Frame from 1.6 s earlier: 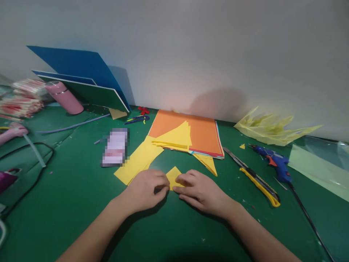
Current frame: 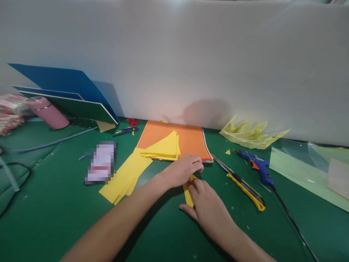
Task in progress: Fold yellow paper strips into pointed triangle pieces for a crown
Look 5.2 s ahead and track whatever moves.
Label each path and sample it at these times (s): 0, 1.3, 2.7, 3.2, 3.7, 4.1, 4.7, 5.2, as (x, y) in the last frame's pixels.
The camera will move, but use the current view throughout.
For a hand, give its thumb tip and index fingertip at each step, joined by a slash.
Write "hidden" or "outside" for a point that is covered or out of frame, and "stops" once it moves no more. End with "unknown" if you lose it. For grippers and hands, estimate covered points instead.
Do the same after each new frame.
small folded yellow paper piece: (189, 191) (194, 171) (189, 169) stops
large yellow paper triangle: (165, 146) (165, 146) (177, 151) (166, 173) (165, 169) (175, 217) (170, 222) (162, 214)
left hand: (196, 172)/(199, 174) (200, 187)/(195, 184) (164, 154)/(166, 146) (164, 189)/(160, 172) (160, 188)/(151, 166) (168, 194)/(163, 174) (155, 178)/(151, 186) (138, 168)/(139, 182)
right hand: (179, 204)/(185, 186) (204, 179)/(203, 187) (192, 174)/(188, 176) (190, 180)/(182, 174) (180, 181)/(183, 160) (173, 195)/(171, 178) (170, 205)/(161, 194) (170, 198)/(174, 205)

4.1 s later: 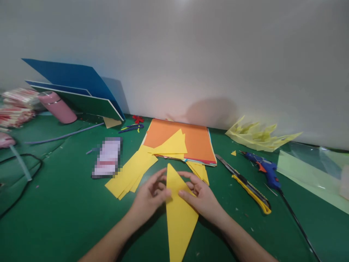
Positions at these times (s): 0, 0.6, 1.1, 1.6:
large yellow paper triangle: (179, 213) (175, 218) (168, 210) (174, 193)
left hand: (174, 191)/(168, 172) (161, 174)/(156, 182) (145, 165)/(145, 177) (159, 179)/(154, 175)
right hand: (178, 192)/(177, 176) (175, 202)/(166, 191) (175, 195)/(179, 202) (181, 185)/(195, 197)

